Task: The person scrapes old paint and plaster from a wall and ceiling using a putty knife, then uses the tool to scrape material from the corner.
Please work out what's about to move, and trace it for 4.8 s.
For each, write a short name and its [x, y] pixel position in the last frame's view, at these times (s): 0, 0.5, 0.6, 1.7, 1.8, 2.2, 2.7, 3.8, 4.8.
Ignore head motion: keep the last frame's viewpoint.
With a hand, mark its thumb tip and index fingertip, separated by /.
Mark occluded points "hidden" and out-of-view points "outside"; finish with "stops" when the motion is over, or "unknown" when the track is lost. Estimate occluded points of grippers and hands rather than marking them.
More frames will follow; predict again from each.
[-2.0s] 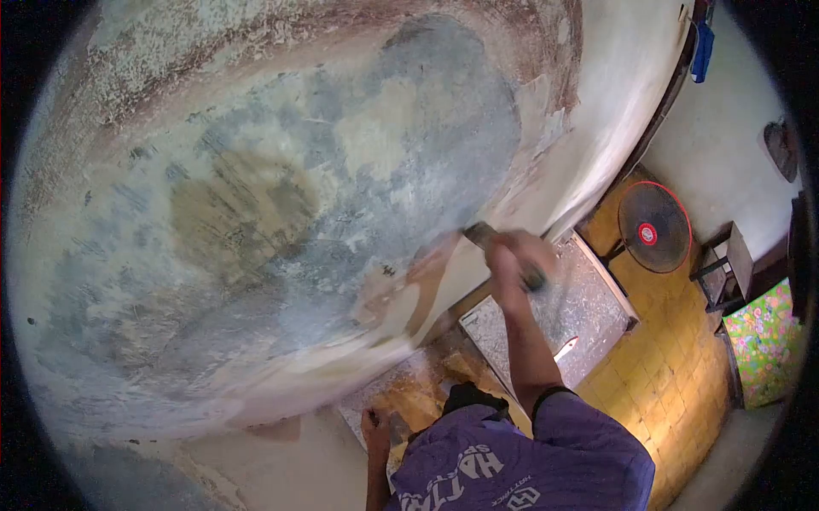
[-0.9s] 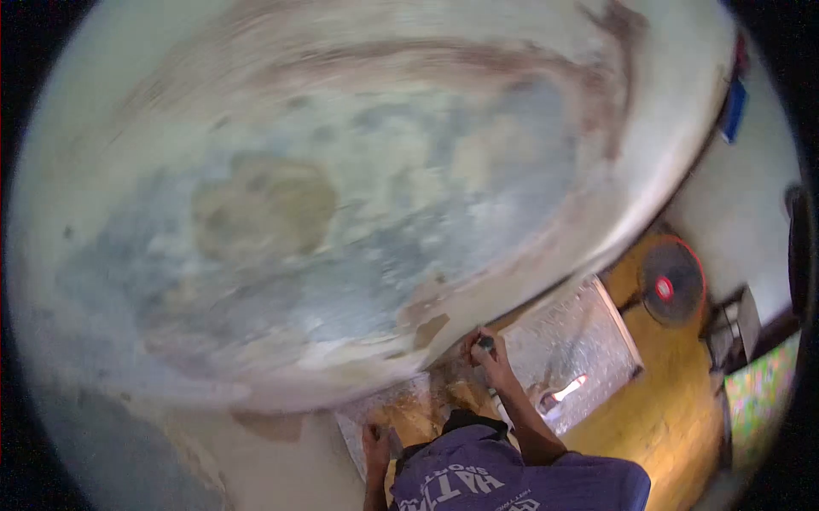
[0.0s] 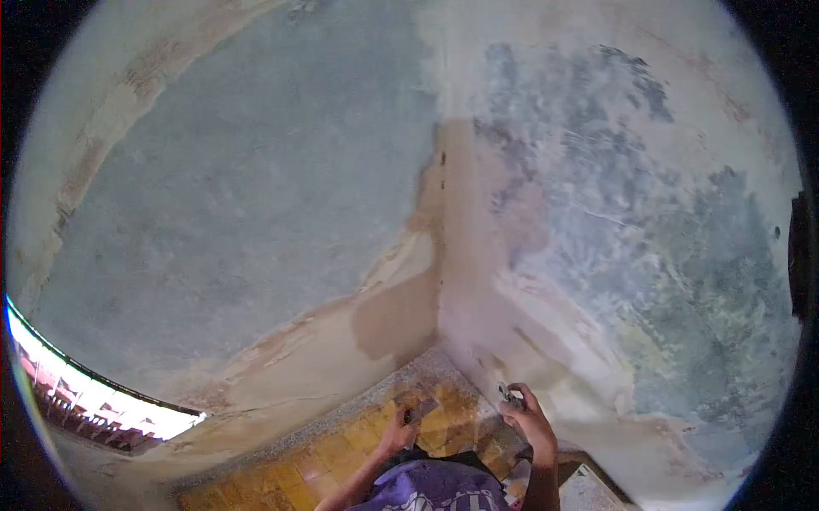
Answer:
narrow putty knife with paint-speckled handle: [509, 395] [433, 294] [430, 266] [414, 237] [410, 234] [423, 236] [381, 259] [393, 265] [402, 258]
small dark-handled metal scraper: [417, 411] [308, 396] [293, 380] [260, 257] [261, 256] [309, 296] hidden hidden hidden
left hand: [417, 419]/[412, 413] [321, 392]/[311, 395] [304, 374]/[294, 377] [279, 266]/[273, 260] [281, 266]/[275, 260] [324, 293]/[319, 284] [380, 288]/[368, 272] [390, 293]/[376, 294] [399, 290]/[385, 288]
right hand: [506, 402]/[505, 395] [420, 312]/[432, 287] [419, 284]/[432, 260] [408, 234]/[423, 218] [400, 238]/[418, 216] [418, 228]/[429, 225] [395, 243]/[386, 246] [412, 235]/[402, 242] [425, 219]/[415, 236]

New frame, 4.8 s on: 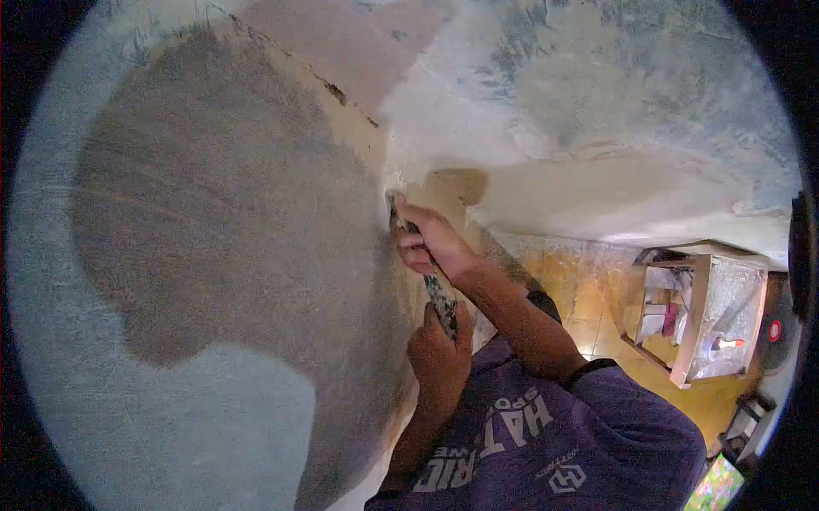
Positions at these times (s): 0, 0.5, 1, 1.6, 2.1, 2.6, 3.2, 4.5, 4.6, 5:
narrow putty knife with paint-speckled handle: [427, 268] [436, 282] [437, 267] [435, 263] [435, 261] [438, 272] [434, 267] [444, 275] stops
left hand: [466, 307]/[442, 310] [482, 318]/[460, 315] [484, 305]/[456, 305] [478, 300]/[455, 302] [472, 299]/[455, 303] [476, 305]/[458, 307] [468, 301]/[453, 310] [486, 302]/[465, 315] [489, 302]/[467, 313] [491, 306]/[474, 317]
right hand: [401, 192]/[412, 226] [395, 217]/[417, 248] [397, 203]/[402, 230] [399, 195]/[402, 226] [398, 195]/[395, 221] [397, 208]/[410, 233] [397, 199]/[406, 225] [397, 220]/[421, 248] [397, 219]/[420, 249] [403, 235]/[423, 261]

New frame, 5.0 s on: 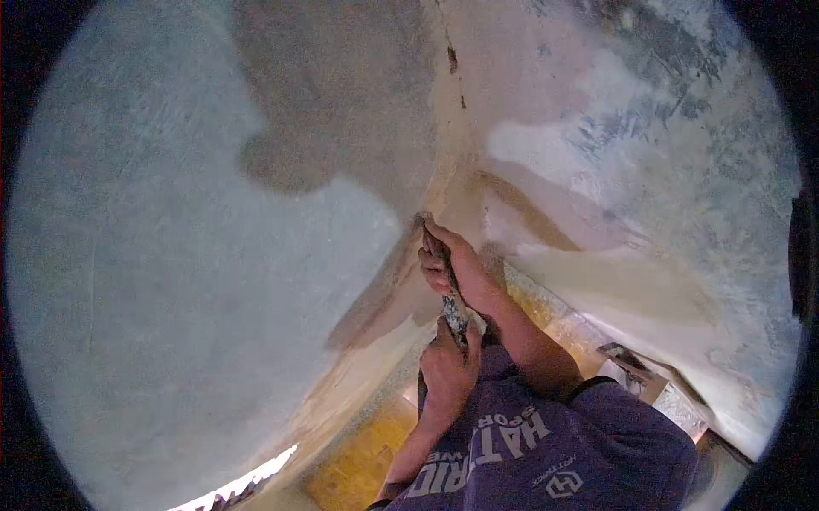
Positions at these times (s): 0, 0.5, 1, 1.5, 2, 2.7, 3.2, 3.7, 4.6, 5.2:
narrow putty knife with paint-speckled handle: [447, 281] [427, 368] [458, 410] [452, 402] [485, 316] [470, 258] [466, 255] [473, 252] [471, 245] [473, 245]
left hand: [473, 325]/[451, 326] [457, 400]/[454, 399] [487, 438]/[477, 435] [482, 429]/[467, 431] [501, 347]/[482, 352] [495, 301]/[489, 308] [497, 296]/[483, 308] [502, 285]/[485, 300] [491, 273]/[481, 284] [500, 274]/[488, 287]
right hand: [430, 220]/[435, 253] [400, 322]/[405, 341] [438, 378]/[437, 394] [430, 362]/[430, 383] [475, 257]/[474, 275] [457, 198]/[450, 223] [446, 196]/[438, 214] [446, 188]/[441, 207] [450, 181]/[456, 210] [451, 187]/[459, 214]

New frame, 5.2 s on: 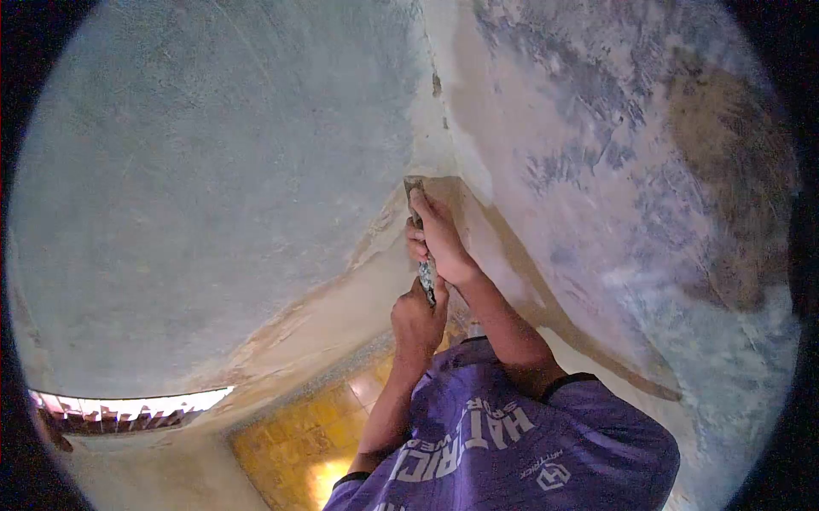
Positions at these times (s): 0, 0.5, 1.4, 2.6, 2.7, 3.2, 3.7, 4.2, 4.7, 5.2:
narrow putty knife with paint-speckled handle: [421, 245] [425, 233] [419, 245] [416, 242] [415, 240] [416, 241] [430, 218] [410, 242] stops
left hand: [438, 279]/[427, 289] [439, 271]/[425, 274] [434, 275]/[416, 282] [431, 280]/[414, 282] [430, 277]/[414, 277] [428, 267]/[416, 275] [441, 252]/[425, 262] [422, 278]/[408, 285] [425, 272]/[411, 282] [422, 276]/[407, 287]
right hand: [414, 190]/[416, 215] [423, 176]/[421, 202] [416, 183]/[410, 211] [408, 183]/[408, 204] [410, 183]/[408, 204] [420, 181]/[415, 199] [433, 161]/[430, 180] [411, 185]/[410, 207] [414, 183]/[414, 202] [409, 184]/[408, 209]

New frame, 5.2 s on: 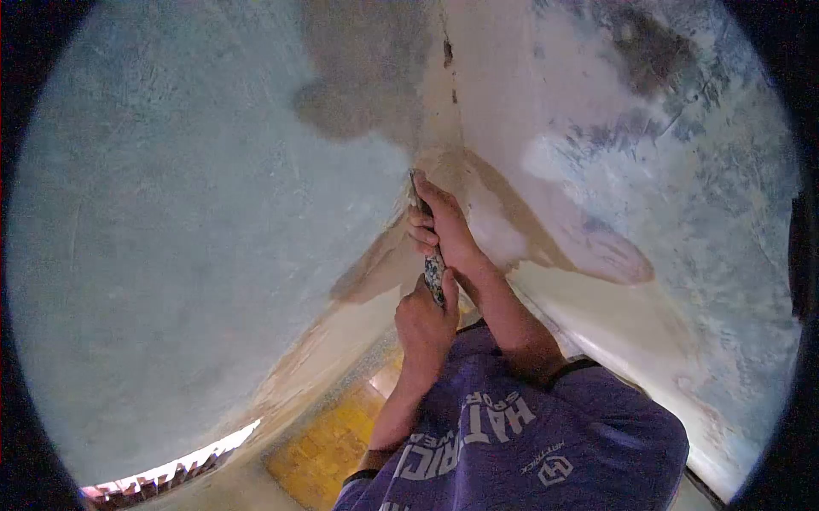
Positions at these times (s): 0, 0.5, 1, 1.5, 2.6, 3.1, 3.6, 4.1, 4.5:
narrow putty knife with paint-speckled handle: [430, 241] [431, 236] [418, 253] [435, 231] [410, 266] [414, 260] [423, 253] [394, 276] [401, 270]
left hand: [451, 274]/[433, 288] [450, 268]/[431, 284] [438, 283]/[419, 300] [452, 262]/[429, 283] [437, 310]/[407, 304] [440, 300]/[424, 260] [439, 287]/[420, 247] [409, 313]/[406, 313] [418, 302]/[414, 311]
right hand: [419, 175]/[422, 203] [427, 169]/[425, 197] [412, 184]/[412, 213] [435, 164]/[431, 191] [407, 194]/[407, 217] [418, 180]/[421, 212] [431, 179]/[423, 199] [396, 219]/[390, 242] [398, 213]/[395, 241]

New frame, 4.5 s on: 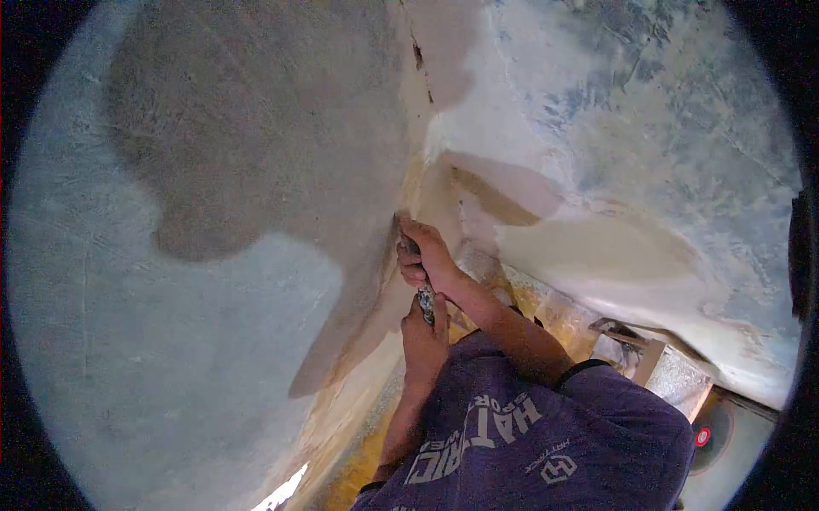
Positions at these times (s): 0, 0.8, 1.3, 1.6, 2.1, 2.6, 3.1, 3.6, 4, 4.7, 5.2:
narrow putty knife with paint-speckled handle: [418, 271] [434, 250] [422, 292] [423, 284] [426, 234] [427, 258] [418, 292] [423, 286] [424, 249] [433, 312] [419, 296]
left hand: [442, 298]/[440, 309] [460, 271]/[457, 284] [447, 312]/[443, 322] [446, 304]/[442, 313] [449, 260]/[439, 272] [451, 282]/[447, 294] [443, 311]/[438, 320] [450, 303]/[442, 315] [447, 278]/[434, 291] [460, 341]/[429, 330] [449, 329]/[413, 310]
right hand: [403, 216]/[406, 244] [415, 193]/[425, 220] [398, 236]/[414, 264] [400, 228]/[412, 255] [416, 171]/[422, 204] [407, 199]/[417, 225] [395, 236]/[408, 262] [396, 229]/[409, 260] [409, 187]/[415, 221] [419, 314]/[416, 290] [401, 291]/[402, 242]

